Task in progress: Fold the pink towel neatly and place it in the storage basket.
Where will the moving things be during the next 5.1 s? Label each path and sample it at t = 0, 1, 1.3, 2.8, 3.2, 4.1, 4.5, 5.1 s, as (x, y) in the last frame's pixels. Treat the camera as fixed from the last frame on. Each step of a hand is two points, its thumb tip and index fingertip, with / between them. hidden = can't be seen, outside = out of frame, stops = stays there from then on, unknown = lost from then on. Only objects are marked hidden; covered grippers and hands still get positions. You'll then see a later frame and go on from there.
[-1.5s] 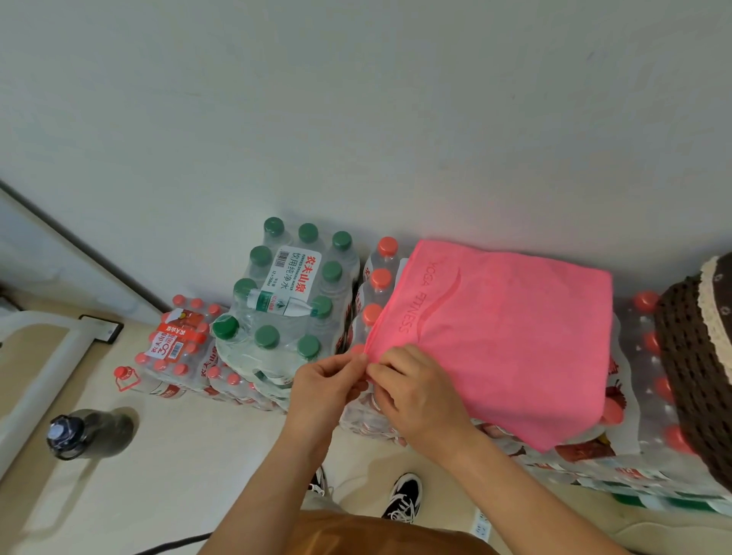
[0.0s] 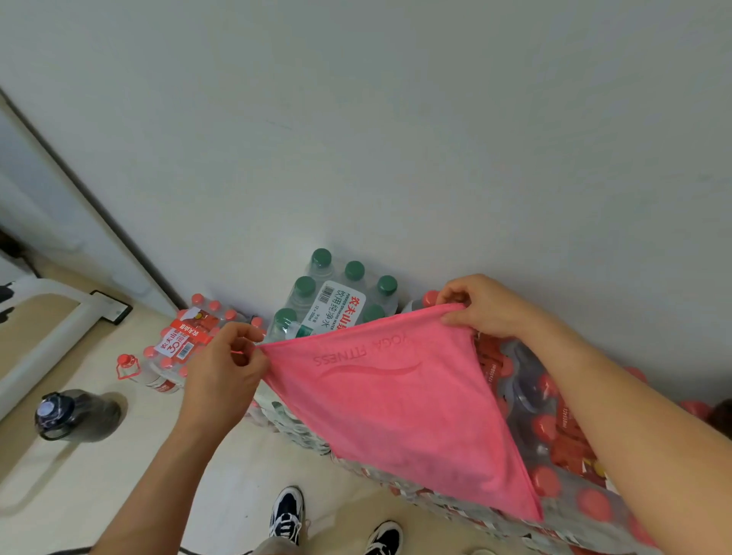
pink towel: (412, 406) (430, 363) (559, 252) (502, 419) (509, 420) (490, 457) (478, 428) (472, 420)
left hand: (257, 351)/(262, 339) (274, 259)/(306, 251) (404, 119)/(440, 90) (375, 452)/(382, 446) (361, 445)/(383, 444) (384, 398)/(389, 396) (390, 351)/(384, 358) (383, 347)/(371, 353)
right hand: (443, 321)/(438, 310) (571, 260)/(566, 251) outside outside (626, 538)/(616, 531) (625, 481)/(622, 469) (611, 411)/(611, 410) (597, 404)/(593, 392)

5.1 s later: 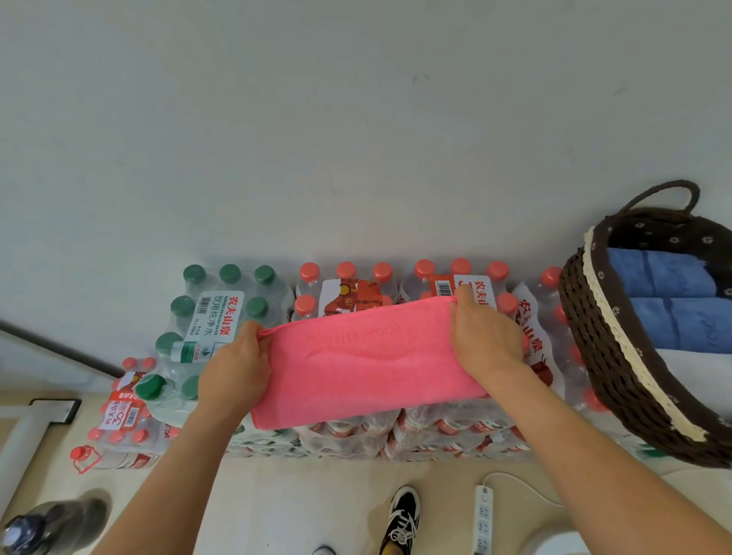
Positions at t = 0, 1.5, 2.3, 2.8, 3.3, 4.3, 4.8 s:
pink towel: (364, 362) (386, 260) (393, 326) stops
left hand: (264, 331)/(259, 341) (288, 270)/(286, 263) (282, 355)/(296, 347) (292, 353)/(292, 343) (295, 358)/(293, 354) (303, 289)/(294, 279) (311, 298)/(301, 296)
right hand: (460, 303)/(459, 294) (475, 246)/(466, 240) (489, 342)/(493, 334) (493, 347)/(493, 327) (499, 355)/(500, 355) (475, 283)/(477, 278) (474, 285)/(479, 280)

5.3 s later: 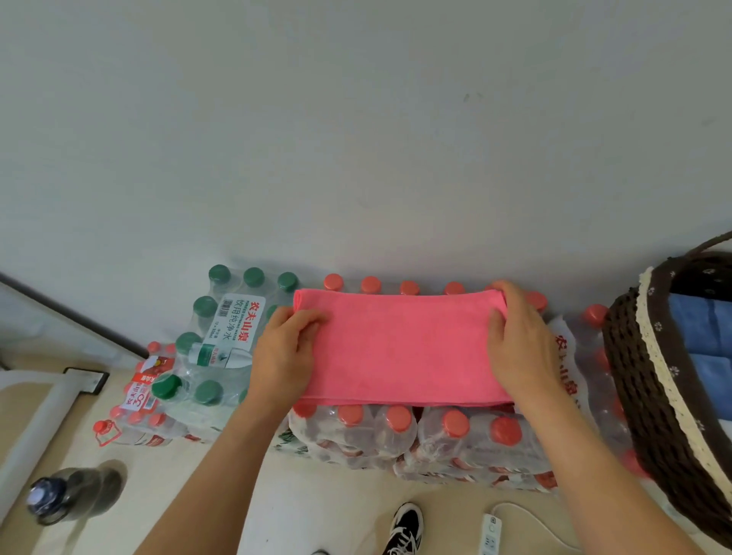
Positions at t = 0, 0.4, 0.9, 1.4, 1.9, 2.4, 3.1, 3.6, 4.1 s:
pink towel: (403, 348) (335, 342) (307, 338) (327, 320) (349, 332) (361, 340) (361, 350) (369, 355) (357, 375)
left hand: (314, 322)/(326, 314) (248, 344)/(255, 294) (229, 342)/(233, 288) (319, 339)/(320, 263) (313, 379)/(326, 330) (318, 397)/(340, 348) (341, 413)/(355, 343) (371, 338)/(363, 304) (376, 344)/(378, 304)
right hand: (497, 311)/(494, 282) (400, 319)/(401, 278) (270, 332)/(296, 293) (355, 286)/(313, 296) (364, 327)/(353, 305) (398, 320)/(406, 284) (397, 331)/(412, 329) (381, 344)/(413, 317) (379, 357)/(374, 315)

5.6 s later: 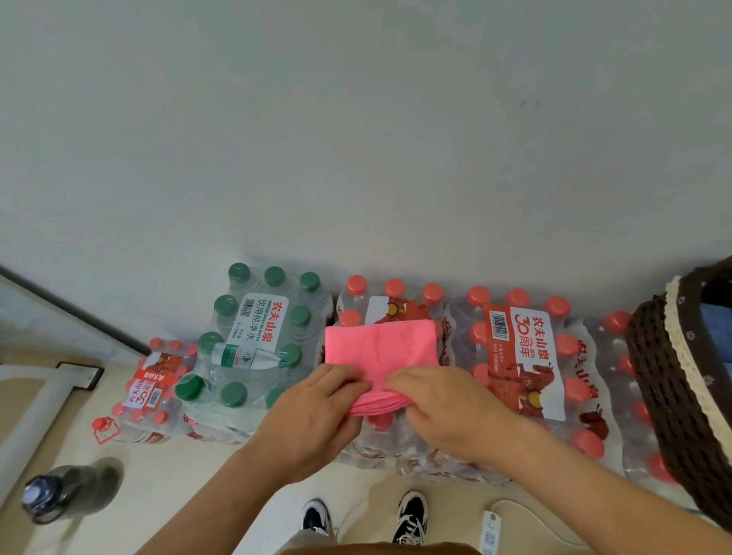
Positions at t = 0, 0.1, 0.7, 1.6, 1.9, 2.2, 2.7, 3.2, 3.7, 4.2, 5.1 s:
pink towel: (381, 360) (381, 363) (379, 356) (383, 356) (386, 364) (381, 329) (378, 364) (372, 377) (570, 368) outside outside
left hand: (366, 415)/(373, 388) (361, 417)/(371, 388) (353, 337)/(348, 348) (354, 338)/(341, 336) (358, 346)/(341, 347) (342, 353)/(350, 322) (352, 358)/(332, 380) (347, 370)/(342, 349) (473, 325)/(465, 307) outside outside
right hand: (408, 397)/(385, 391) (408, 388)/(388, 392) (407, 336)/(403, 328) (408, 329)/(415, 318) (411, 359)/(412, 340) (427, 341)/(414, 314) (405, 373)/(418, 385) (402, 382)/(414, 356) (593, 347)/(600, 325) outside outside

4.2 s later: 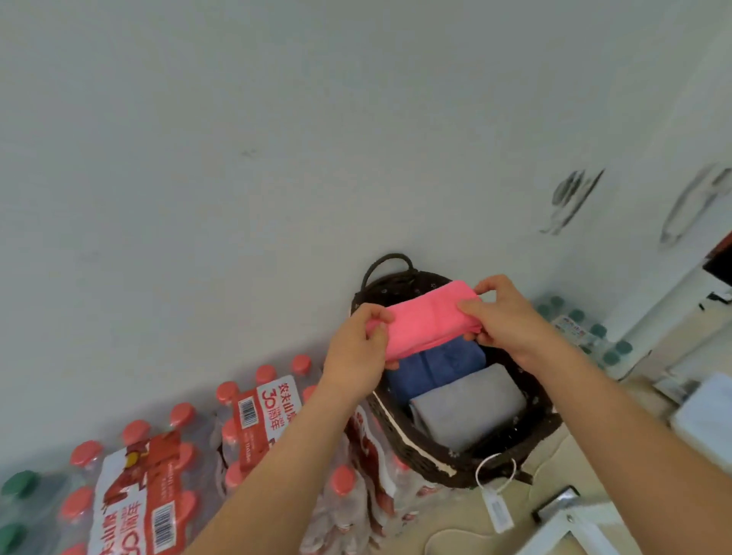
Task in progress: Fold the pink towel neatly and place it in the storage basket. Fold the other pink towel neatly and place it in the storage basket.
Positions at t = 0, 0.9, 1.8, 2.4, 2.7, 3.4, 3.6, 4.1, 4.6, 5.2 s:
left hand: (379, 322)/(395, 319) (390, 336)/(397, 316) (403, 347)/(406, 341) (386, 324)/(394, 323) (264, 376)/(287, 361) unknown
right hand: (458, 304)/(469, 295) (450, 309)/(456, 298) (426, 328)/(421, 309) (394, 308)/(383, 304) (280, 360)/(278, 358) outside unknown

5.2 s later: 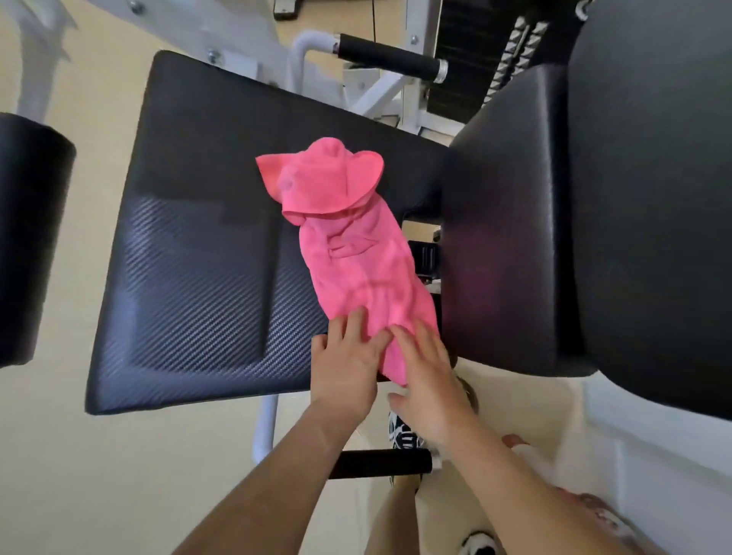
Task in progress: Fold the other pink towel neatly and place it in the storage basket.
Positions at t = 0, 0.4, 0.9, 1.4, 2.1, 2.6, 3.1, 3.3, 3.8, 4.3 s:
pink towel: (357, 254) (362, 253) (602, 456) hidden hidden hidden hidden hidden hidden hidden
left hand: (368, 372)/(383, 333) (378, 312)/(386, 329) unknown
right hand: (393, 389)/(395, 322) (409, 339)/(397, 338) unknown

